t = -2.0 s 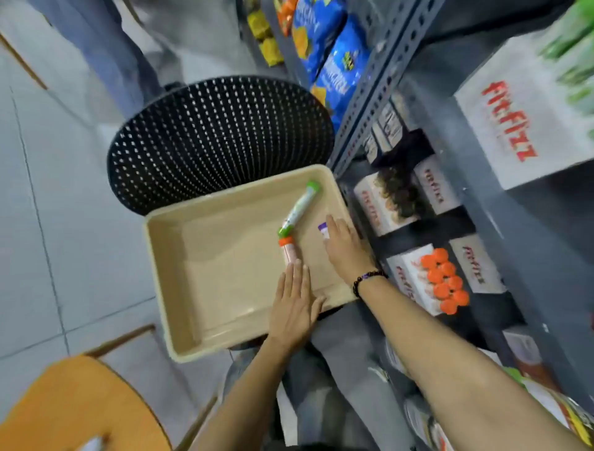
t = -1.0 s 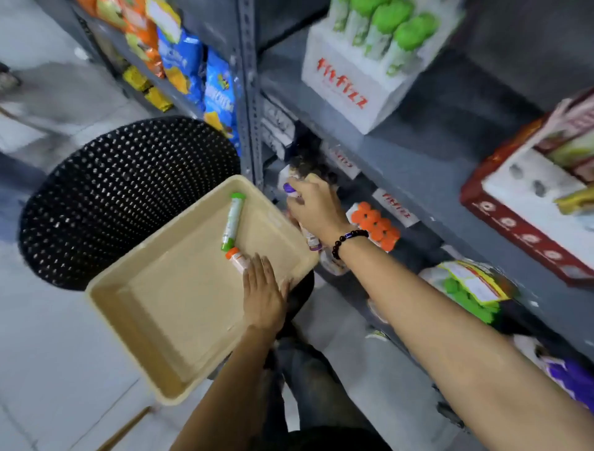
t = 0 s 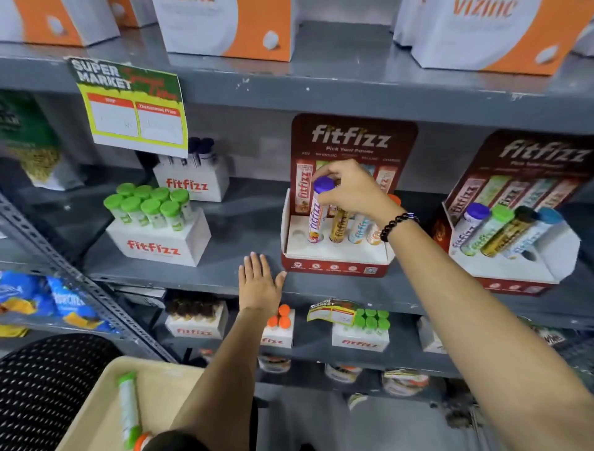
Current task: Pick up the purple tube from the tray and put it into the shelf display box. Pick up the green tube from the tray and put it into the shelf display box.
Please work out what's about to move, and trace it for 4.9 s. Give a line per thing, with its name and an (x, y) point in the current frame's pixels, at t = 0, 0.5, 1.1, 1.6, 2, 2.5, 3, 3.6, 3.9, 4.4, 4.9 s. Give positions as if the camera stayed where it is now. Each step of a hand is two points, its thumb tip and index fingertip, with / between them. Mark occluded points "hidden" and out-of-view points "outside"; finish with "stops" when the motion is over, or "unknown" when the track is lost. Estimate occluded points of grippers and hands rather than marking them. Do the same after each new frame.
purple-capped tube: (318, 210) (305, 209) (300, 214) stops
green-capped tube: (129, 409) (129, 409) (129, 409) (129, 409) (129, 409) (129, 409) (131, 411) (117, 402) (116, 348) (290, 229) (334, 214)
left hand: (281, 270)/(260, 253) (283, 270)/(261, 252) (283, 270)/(261, 252) (282, 271)/(260, 252) (220, 340)/(196, 324) (164, 450)/outside outside outside (187, 422)/(159, 428) (284, 294)/(257, 280) (310, 282)/(275, 266)
right hand: (316, 201)/(309, 181) (321, 193)/(297, 183) (309, 199)/(290, 190) (307, 206)/(294, 173) (212, 251)/(193, 232) (124, 388)/(128, 383) (113, 400)/(125, 377) (102, 386)/(103, 371) (99, 337)/(101, 311) (279, 206)/(285, 178) (326, 198)/(328, 173)

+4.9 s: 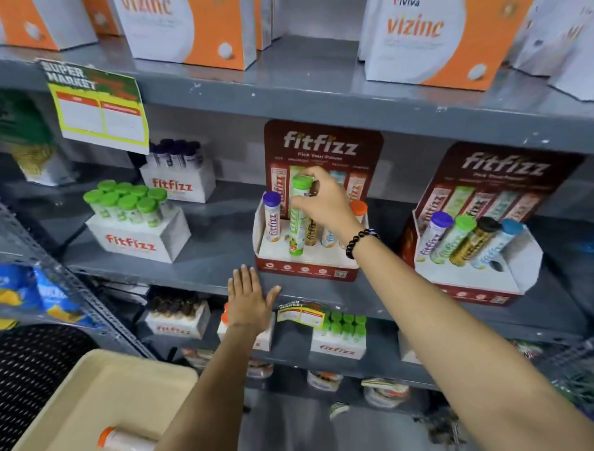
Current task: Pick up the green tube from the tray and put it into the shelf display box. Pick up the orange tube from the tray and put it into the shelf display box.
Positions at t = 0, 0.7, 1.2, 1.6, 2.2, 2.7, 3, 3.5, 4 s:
orange-capped tube: (132, 443) (132, 443) (132, 443) (132, 443) (132, 443) (132, 443) (132, 443) (127, 445) (222, 348)
left hand: (278, 281)/(249, 266) (276, 284)/(250, 265) (277, 285)/(251, 265) (277, 285)/(251, 264) (222, 329)/(194, 312) outside outside outside (213, 413)/(185, 401)
right hand: (291, 200)/(295, 176) (298, 208)/(286, 186) (301, 202)/(294, 185) (302, 213)/(287, 193) (233, 240)/(212, 216) (131, 405)/(114, 394) (103, 448)/(97, 426) (108, 442)/(93, 428) (206, 336)/(202, 302)

